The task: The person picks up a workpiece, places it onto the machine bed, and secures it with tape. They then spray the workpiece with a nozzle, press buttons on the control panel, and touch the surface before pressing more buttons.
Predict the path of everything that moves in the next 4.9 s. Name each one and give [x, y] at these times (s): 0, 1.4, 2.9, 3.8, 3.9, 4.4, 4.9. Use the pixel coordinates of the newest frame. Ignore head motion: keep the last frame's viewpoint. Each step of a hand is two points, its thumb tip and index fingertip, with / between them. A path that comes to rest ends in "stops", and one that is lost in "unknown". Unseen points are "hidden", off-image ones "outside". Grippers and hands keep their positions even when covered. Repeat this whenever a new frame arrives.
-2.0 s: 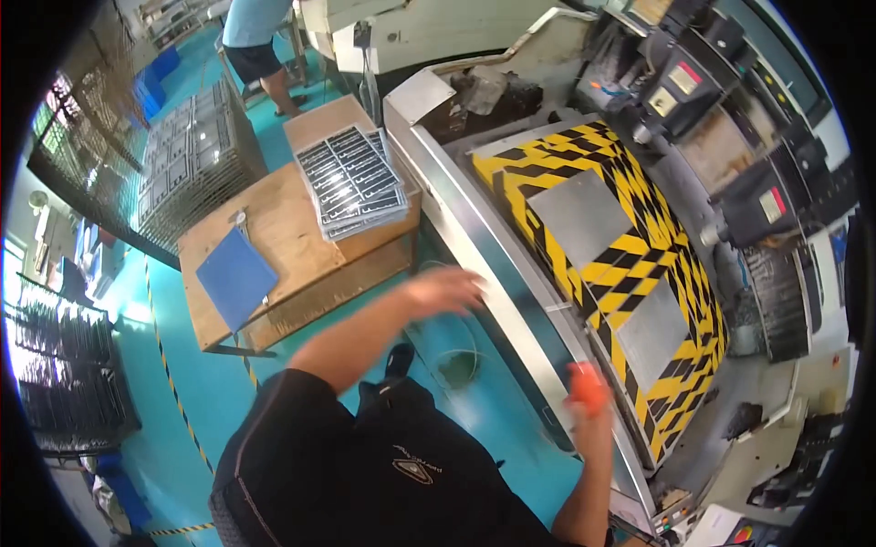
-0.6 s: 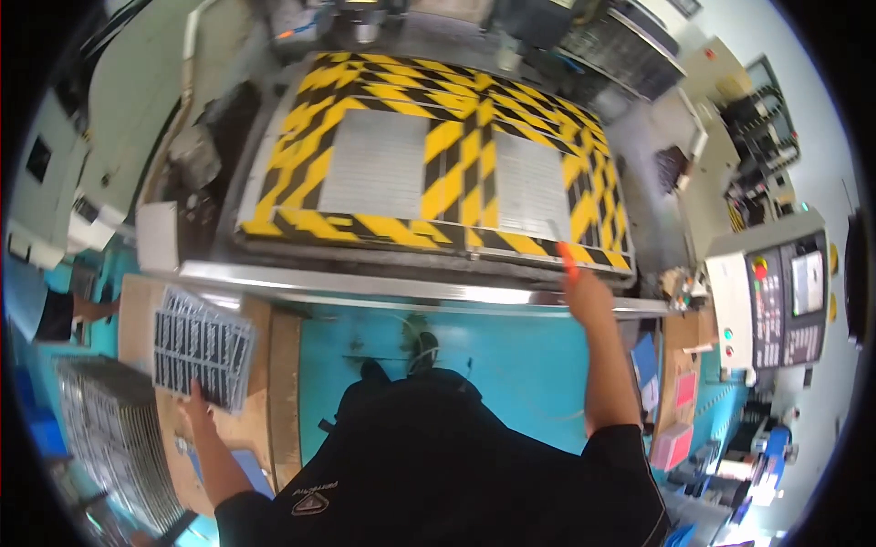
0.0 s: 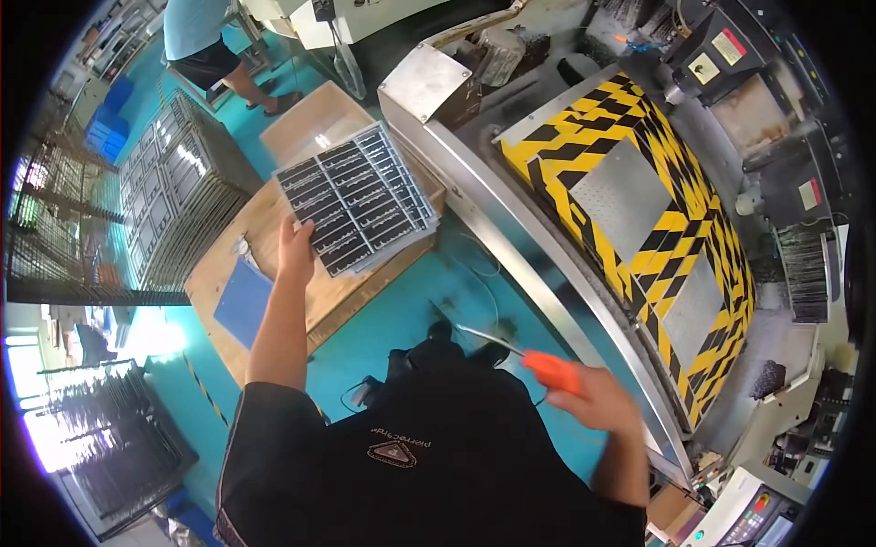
black printed panel sheet: [348, 200] [703, 311] [691, 314] [707, 269] stops
left hand: [310, 220]/[305, 213] [682, 272]/[681, 266] [644, 305]/[656, 283] [415, 90]/[419, 85] [388, 58]/[395, 52] [385, 84]/[390, 81] [387, 98]/[392, 94]
right hand: [550, 394]/[554, 370] [685, 410]/[682, 410] [693, 343]/[694, 343] [557, 288]/[564, 256] [547, 286]/[557, 251] [554, 281]/[566, 254] [555, 285]/[566, 266]

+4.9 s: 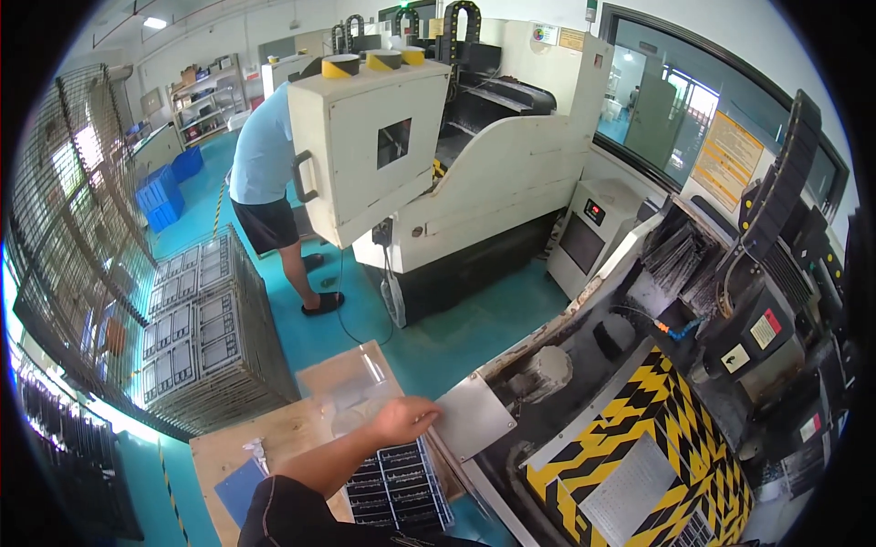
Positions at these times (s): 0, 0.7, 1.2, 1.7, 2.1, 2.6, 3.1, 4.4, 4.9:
yellow and black tape roll: [412, 56] [412, 56] [412, 56] [417, 54] [422, 52] [427, 50] [384, 43] [389, 34] [399, 38]
left hand: [433, 419]/[438, 414] [369, 400]/[364, 381] [370, 399]/[365, 378] [369, 411]/[366, 388] stops
right hand: outside [594, 327]/[603, 306] [455, 71]/[461, 61] [421, 54]/[431, 43] [428, 52]/[440, 43] [426, 48]/[439, 37] [384, 24]/[400, 19] [391, 20]/[407, 19] [404, 30]/[418, 30]

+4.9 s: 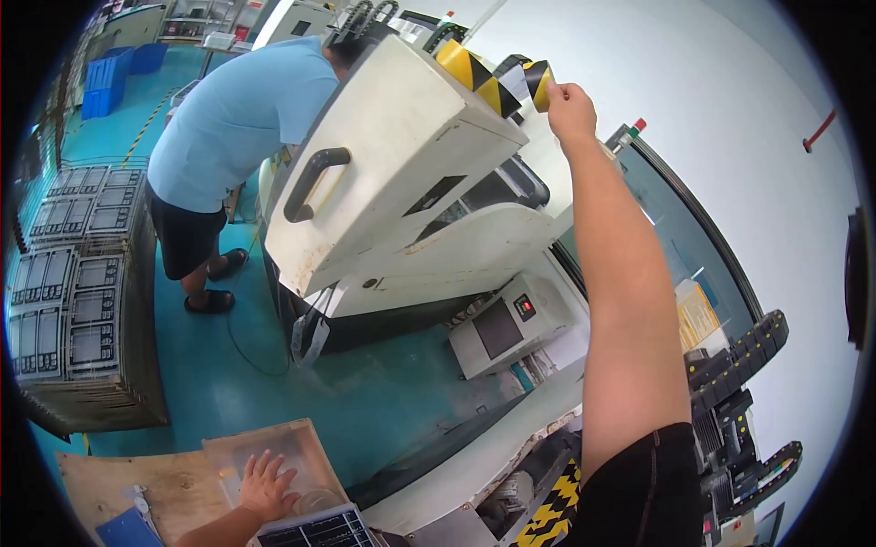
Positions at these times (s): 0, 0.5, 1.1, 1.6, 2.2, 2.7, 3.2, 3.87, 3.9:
yellow and black tape roll: [538, 85] [529, 78] [560, 223] outside stops
left hand: [297, 496]/[294, 473] [298, 493]/[294, 470] [301, 484]/[298, 453] [291, 476]/[290, 453] outside outside outside outside outside
right hand: [552, 82]/[556, 91] [532, 77]/[538, 88] [571, 257]/[566, 251] outside unknown

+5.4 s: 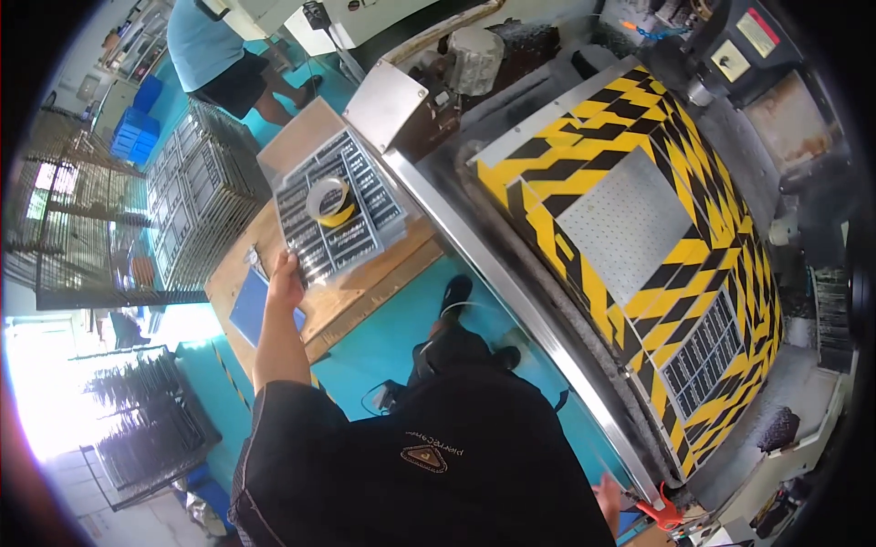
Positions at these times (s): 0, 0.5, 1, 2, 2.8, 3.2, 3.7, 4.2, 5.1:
black printed panel sheet: [333, 212] [312, 214] [348, 220] [477, 178] [629, 239] stops
yellow and black tape roll: [330, 201] [344, 186] [375, 177] [453, 175] [647, 231] stops
left hand: [302, 252]/[302, 244] [265, 240]/[270, 225] [313, 255]/[314, 244] [404, 196]/[410, 177] [565, 220]/[601, 207] [565, 222]/[603, 207] unknown
right hand: [600, 477]/[597, 483] [542, 346]/[541, 349] [402, 220]/[394, 191] [550, 231]/[555, 217] [646, 286]/[653, 289] stops

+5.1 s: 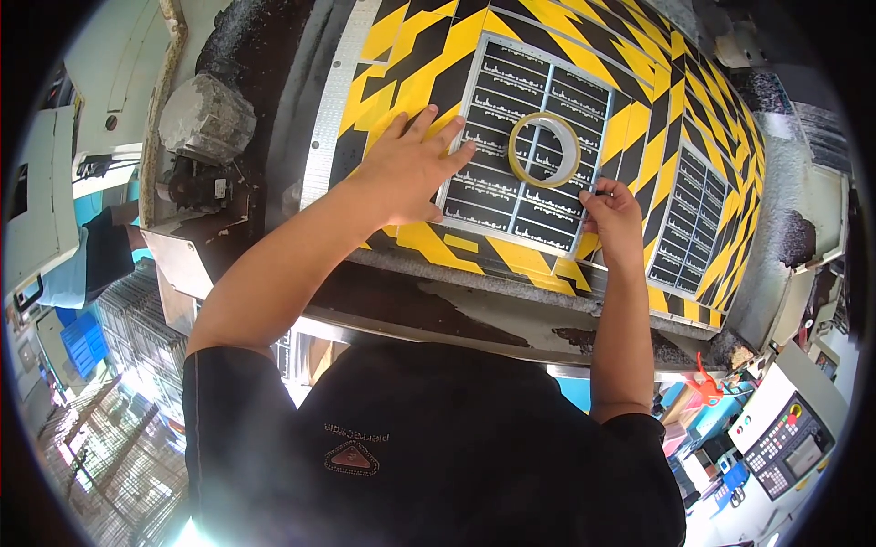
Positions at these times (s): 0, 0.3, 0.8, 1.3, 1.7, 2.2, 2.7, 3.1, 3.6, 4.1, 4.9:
right hand: [583, 192]/[591, 186] [580, 195]/[588, 189] [580, 194]/[588, 188] [579, 194]/[588, 188] [579, 193]/[587, 187] [579, 194]/[586, 187] [581, 195]/[589, 188] [573, 205]/[607, 171] [561, 208]/[595, 167] stops

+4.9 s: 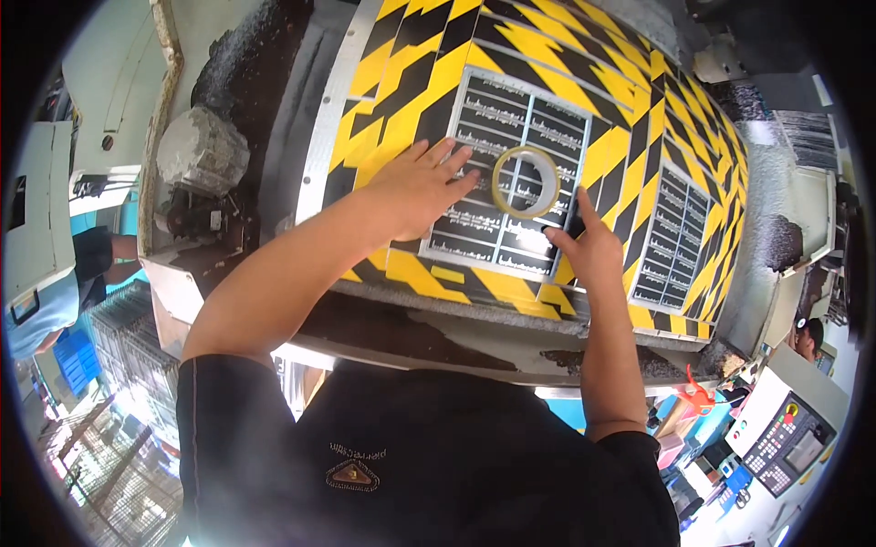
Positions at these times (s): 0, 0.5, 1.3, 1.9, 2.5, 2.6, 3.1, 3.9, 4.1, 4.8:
left hand: [422, 227]/[473, 174] [426, 222]/[474, 173] [417, 214]/[467, 169] [431, 190]/[446, 177] [599, 293]/[625, 264] [608, 281]/[636, 250] [618, 277]/[637, 239] unknown
right hand: [551, 234]/[585, 190] [550, 234]/[586, 190] [564, 232]/[610, 194] [608, 371]/[615, 389] [741, 418]/[745, 414] [746, 376]/[752, 368] [694, 276]/[692, 261] [682, 277]/[683, 273] stops

